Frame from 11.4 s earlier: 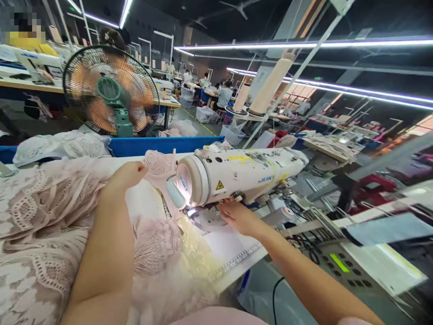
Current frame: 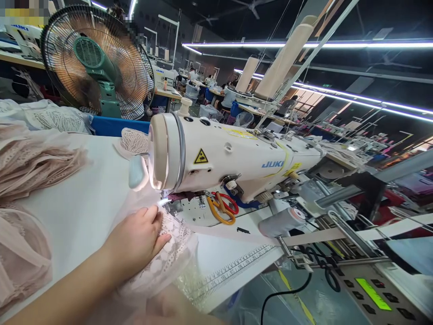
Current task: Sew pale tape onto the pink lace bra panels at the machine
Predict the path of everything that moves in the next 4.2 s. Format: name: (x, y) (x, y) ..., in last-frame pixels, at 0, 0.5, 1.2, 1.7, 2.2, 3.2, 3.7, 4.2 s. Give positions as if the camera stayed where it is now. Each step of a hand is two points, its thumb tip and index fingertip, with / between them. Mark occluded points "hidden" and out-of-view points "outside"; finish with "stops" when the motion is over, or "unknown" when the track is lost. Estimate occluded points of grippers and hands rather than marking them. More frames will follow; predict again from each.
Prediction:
pink lace bra panel: (162, 253) (162, 250) (138, 230) (139, 233) (138, 232) (132, 258) (125, 253) (128, 248)
left hand: (167, 232)/(156, 233) (165, 226)/(157, 219) (146, 250)/(159, 254) (160, 264)/(172, 233) (161, 250)/(168, 246) (152, 227)/(163, 221) (147, 213)/(158, 209) (158, 260)/(157, 254)
right hand: outside outside/(111, 307) (188, 251)/(173, 243) (191, 273)/(177, 262) (183, 274)/(172, 260) (163, 265)/(161, 239) (165, 262)/(161, 239) (205, 271)/(192, 268)

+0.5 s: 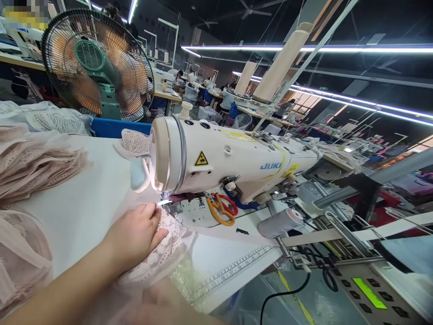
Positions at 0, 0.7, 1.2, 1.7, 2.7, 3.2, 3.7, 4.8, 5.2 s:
pink lace bra panel: (162, 251) (138, 231) (140, 234) (138, 233) (133, 260) (126, 254) (129, 250) (139, 253) (143, 255)
left hand: (165, 227)/(157, 221) (146, 251)/(160, 255) (161, 265)/(172, 234) (161, 251)/(169, 247) (152, 228)/(163, 223) (147, 214)/(158, 211) (158, 261)/(157, 255) (117, 229)/(150, 212) (145, 227)/(153, 227)
right hand: outside/(112, 308) (188, 252)/(174, 244) (191, 274)/(178, 263) (184, 274)/(173, 261) (164, 266)/(161, 240) (166, 263)/(161, 241) (205, 272)/(192, 269) (164, 249)/(160, 229) (162, 254)/(159, 232)

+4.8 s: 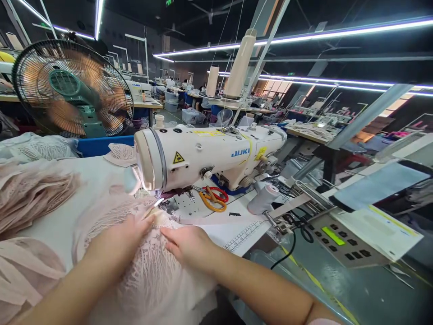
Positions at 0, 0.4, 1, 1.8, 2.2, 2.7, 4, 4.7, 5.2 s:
pink lace bra panel: (145, 253) (150, 254) (151, 258) (154, 256) (156, 248) (157, 245) (148, 239) (156, 240) (149, 222)
left hand: (121, 236)/(150, 216) (146, 229)/(155, 229) (163, 235)/(161, 225) (162, 226)/(160, 214) (155, 223)/(160, 220) (148, 265)/(152, 221) (137, 223)/(135, 198) (151, 222)/(151, 219) (170, 267)/(178, 254)
right hand: (167, 245)/(162, 229) (166, 249)/(161, 232) (168, 247)/(164, 237) (166, 237)/(162, 219) (176, 237)/(170, 228) (175, 242)/(173, 236) (171, 241)/(162, 219) (189, 246)/(182, 241) (195, 263)/(193, 255)

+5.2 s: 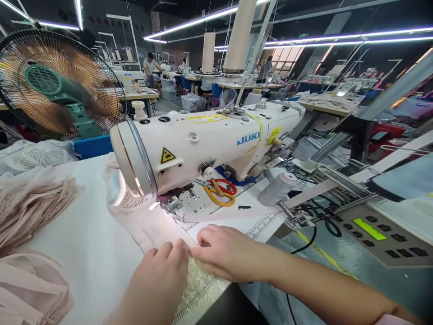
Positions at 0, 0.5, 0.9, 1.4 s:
pink lace bra panel: (150, 226) (145, 216) (139, 210) (140, 205)
left hand: (176, 272)/(184, 256) (165, 251)/(176, 238) (158, 235)/(170, 227) (147, 225)/(162, 217)
right hand: (203, 267)/(200, 257) (189, 253)/(186, 240) (181, 243)/(176, 227) (172, 243)/(170, 214)

